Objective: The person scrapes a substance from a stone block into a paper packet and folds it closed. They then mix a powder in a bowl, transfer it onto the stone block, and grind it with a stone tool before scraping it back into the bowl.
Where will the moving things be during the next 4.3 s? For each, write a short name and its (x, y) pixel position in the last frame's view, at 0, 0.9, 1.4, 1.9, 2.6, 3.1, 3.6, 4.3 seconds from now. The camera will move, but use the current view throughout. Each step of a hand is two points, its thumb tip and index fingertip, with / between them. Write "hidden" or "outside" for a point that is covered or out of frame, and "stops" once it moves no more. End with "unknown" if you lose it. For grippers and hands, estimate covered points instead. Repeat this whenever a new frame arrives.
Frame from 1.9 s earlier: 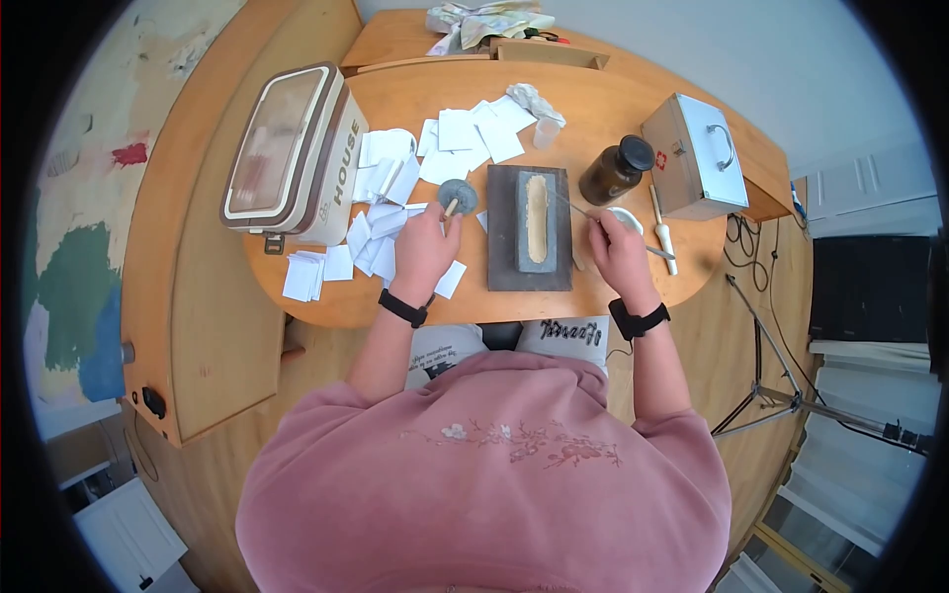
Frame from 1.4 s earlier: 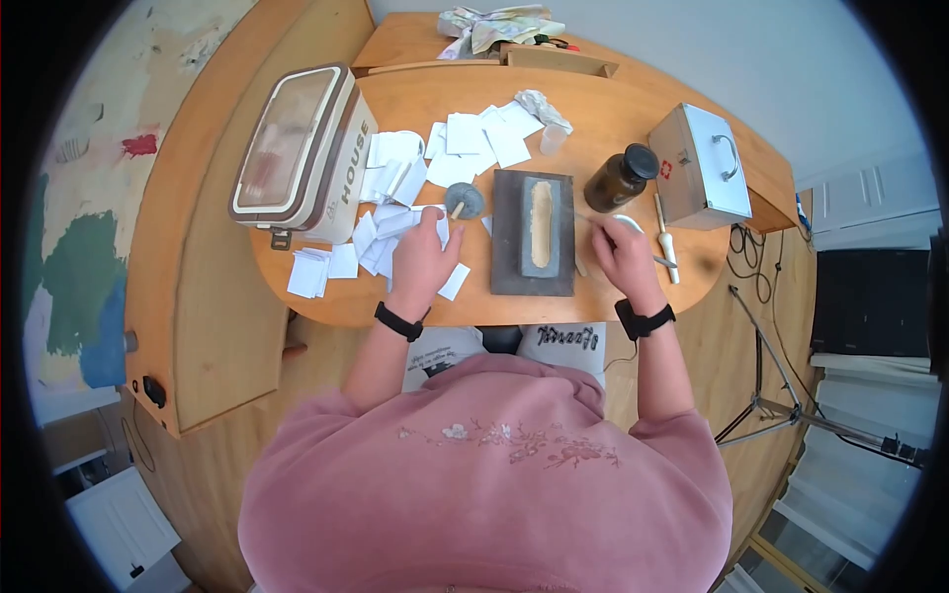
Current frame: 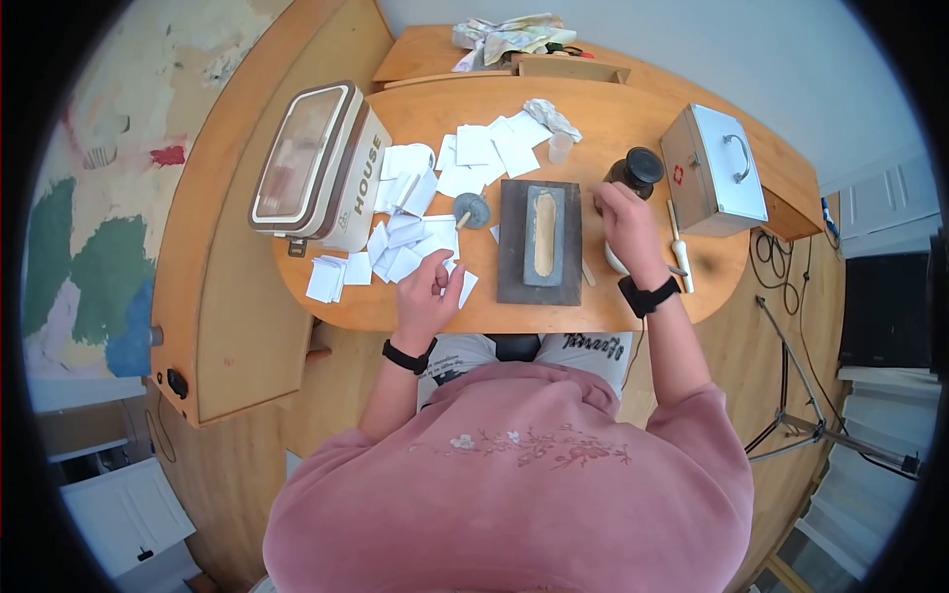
thin metal spatula: hidden (571, 234) (562, 225) (551, 215) (549, 222) (551, 225) stops
left hand: (461, 268)/(450, 255) (471, 268)/(463, 254) (466, 271)/(456, 257) (466, 271)/(457, 258) (473, 271)/(463, 256) (475, 282)/(457, 260) stops
right hand: (600, 203)/(590, 193) (574, 246)/(573, 237) (577, 243)/(574, 227) (558, 225)/(561, 219) (560, 246)/(550, 229) (564, 245)/(556, 234) (566, 238)/(558, 226) (569, 246)/(561, 234)

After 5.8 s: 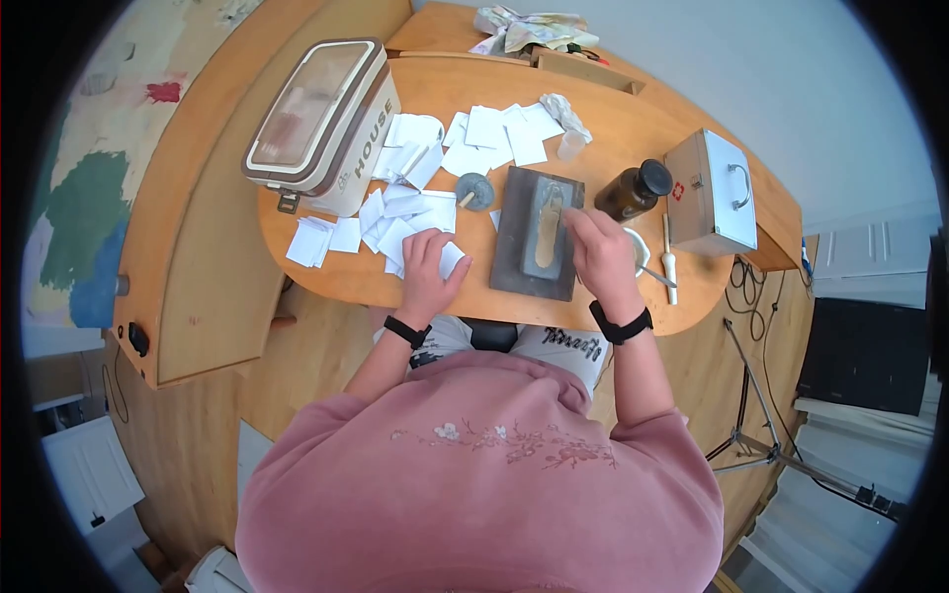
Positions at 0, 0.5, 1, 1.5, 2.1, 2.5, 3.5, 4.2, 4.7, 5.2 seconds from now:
thin metal spatula: (560, 209) (560, 208) (559, 207) (559, 216) (552, 216) (553, 213) (557, 201) (569, 234) (549, 264) (559, 272)
right hand: (577, 228)/(570, 223) (577, 222)/(572, 215) (574, 216)/(571, 214) (571, 225)/(567, 216) (571, 230)/(561, 223) (570, 219)/(565, 214) (576, 212)/(568, 205) (580, 241)/(578, 233) (557, 280)/(558, 274) (571, 283)/(571, 277)

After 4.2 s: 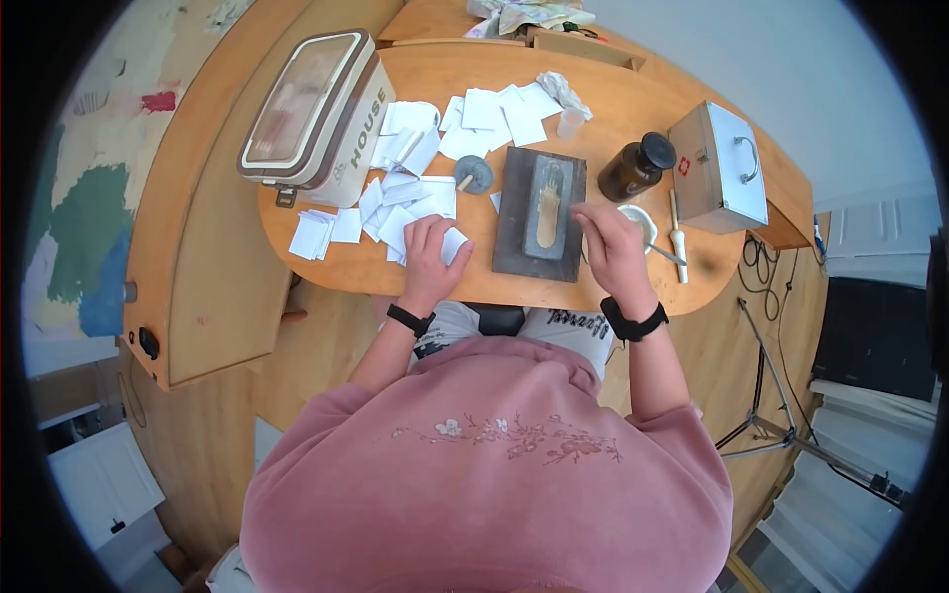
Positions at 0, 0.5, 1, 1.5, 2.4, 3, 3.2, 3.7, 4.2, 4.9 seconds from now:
thin metal spatula: (569, 212) (550, 244) (560, 251) (559, 258) (561, 242) (555, 219) (552, 233) (553, 218) (554, 232) (551, 195)
right hand: (581, 219)/(578, 211) (558, 260)/(559, 253) (574, 263)/(573, 256) (571, 267)/(569, 258) (577, 245)/(572, 238) (571, 223)/(570, 219) (571, 230)/(567, 227) (571, 223)/(568, 219) (567, 238)/(566, 233) (560, 202)/(561, 201)

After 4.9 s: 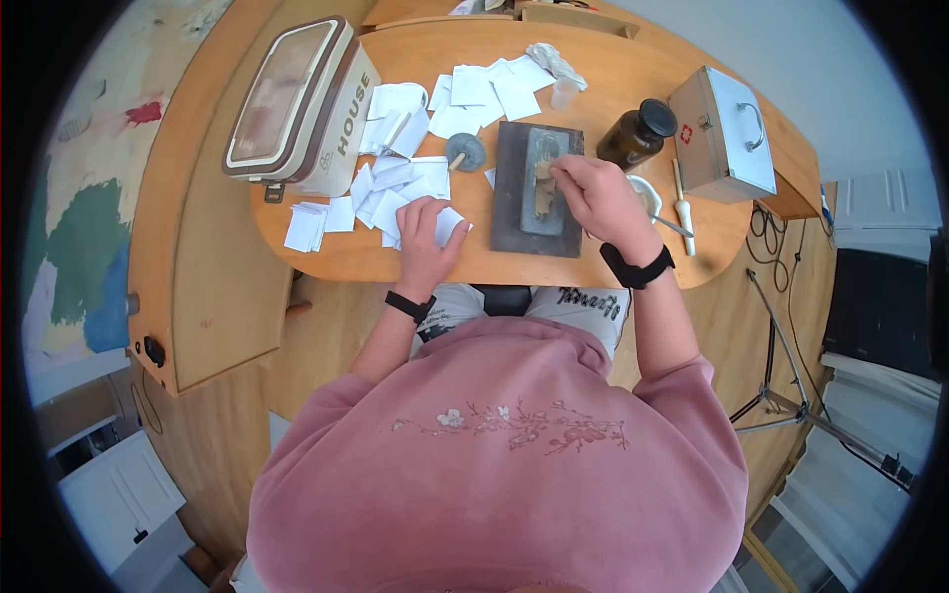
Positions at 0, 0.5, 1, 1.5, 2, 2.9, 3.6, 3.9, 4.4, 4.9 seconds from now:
thin metal spatula: (546, 169) (545, 166) (557, 149) (559, 156) (557, 167) (557, 196) (547, 200) (546, 183) (546, 209) (560, 240)
right hand: (556, 176)/(557, 174) (554, 170)/(556, 172) (562, 145)/(562, 150) (568, 141)/(567, 150) (571, 153)/(567, 158) (568, 214)/(566, 197) (548, 226)/(548, 207) (548, 212)/(546, 196) (547, 231)/(548, 216) (563, 270)/(566, 252)

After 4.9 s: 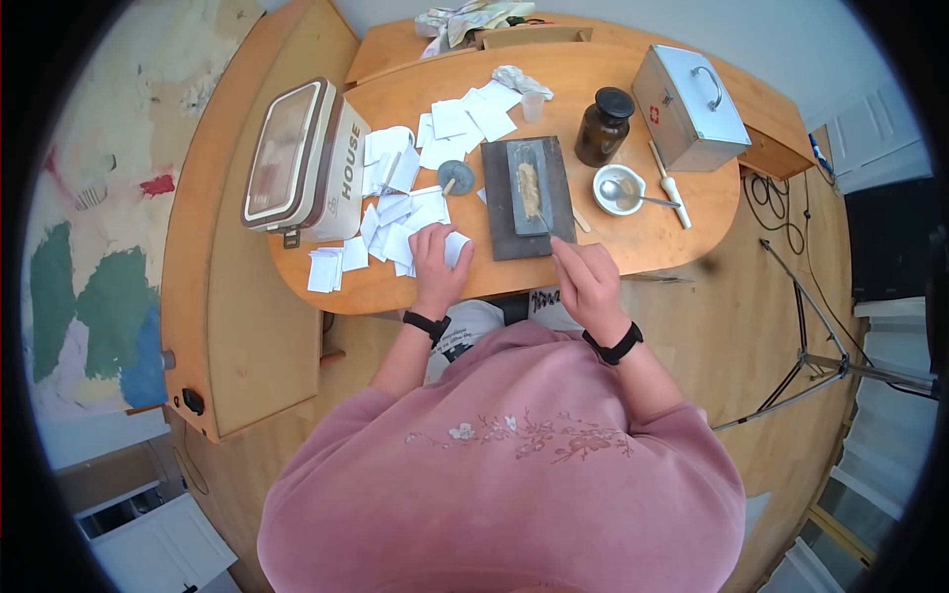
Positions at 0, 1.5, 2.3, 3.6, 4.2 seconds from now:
thin metal spatula: (549, 233) (592, 213) stops
small wooden-handled brush: (580, 218) (580, 218) (603, 205) (538, 153) (538, 182)
right hand: (557, 260)/(554, 240) (590, 231)/(593, 235) (617, 230)/(623, 231) (551, 157)/(550, 150) (554, 186)/(553, 181)

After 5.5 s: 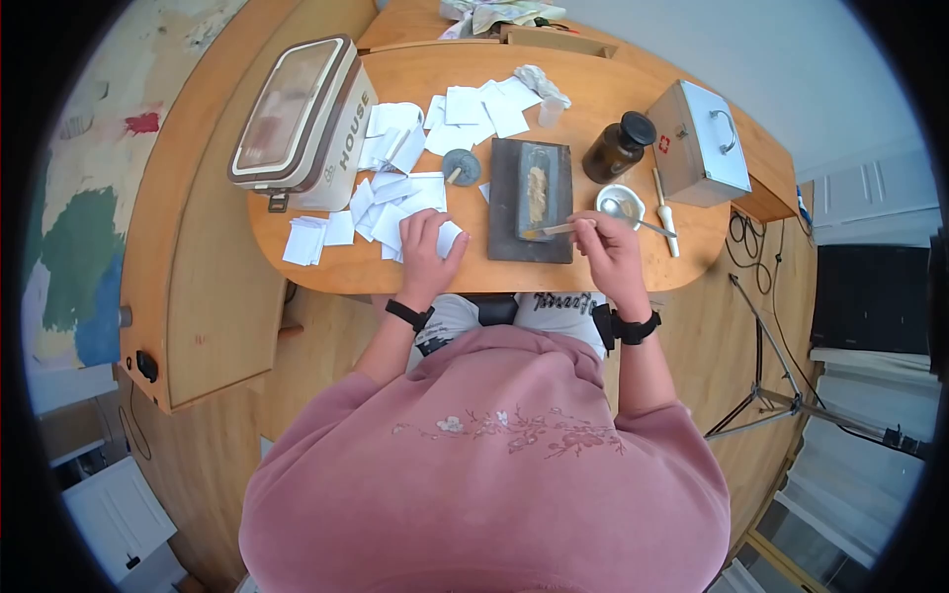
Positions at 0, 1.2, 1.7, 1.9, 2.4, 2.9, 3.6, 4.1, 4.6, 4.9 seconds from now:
small wooden-handled brush: (553, 230) (558, 181) (543, 184) (548, 175) (560, 157) (561, 148) (562, 158) (556, 151) (569, 153) (567, 168)
right hand: (579, 223)/(569, 223) (578, 181)/(570, 180) (574, 181)/(567, 178) (574, 172)/(567, 170) (582, 148)/(570, 157) (577, 156)/(573, 152) (577, 165)/(574, 158) (572, 158)/(569, 152) (581, 164)/(578, 159) (583, 178)/(580, 172)

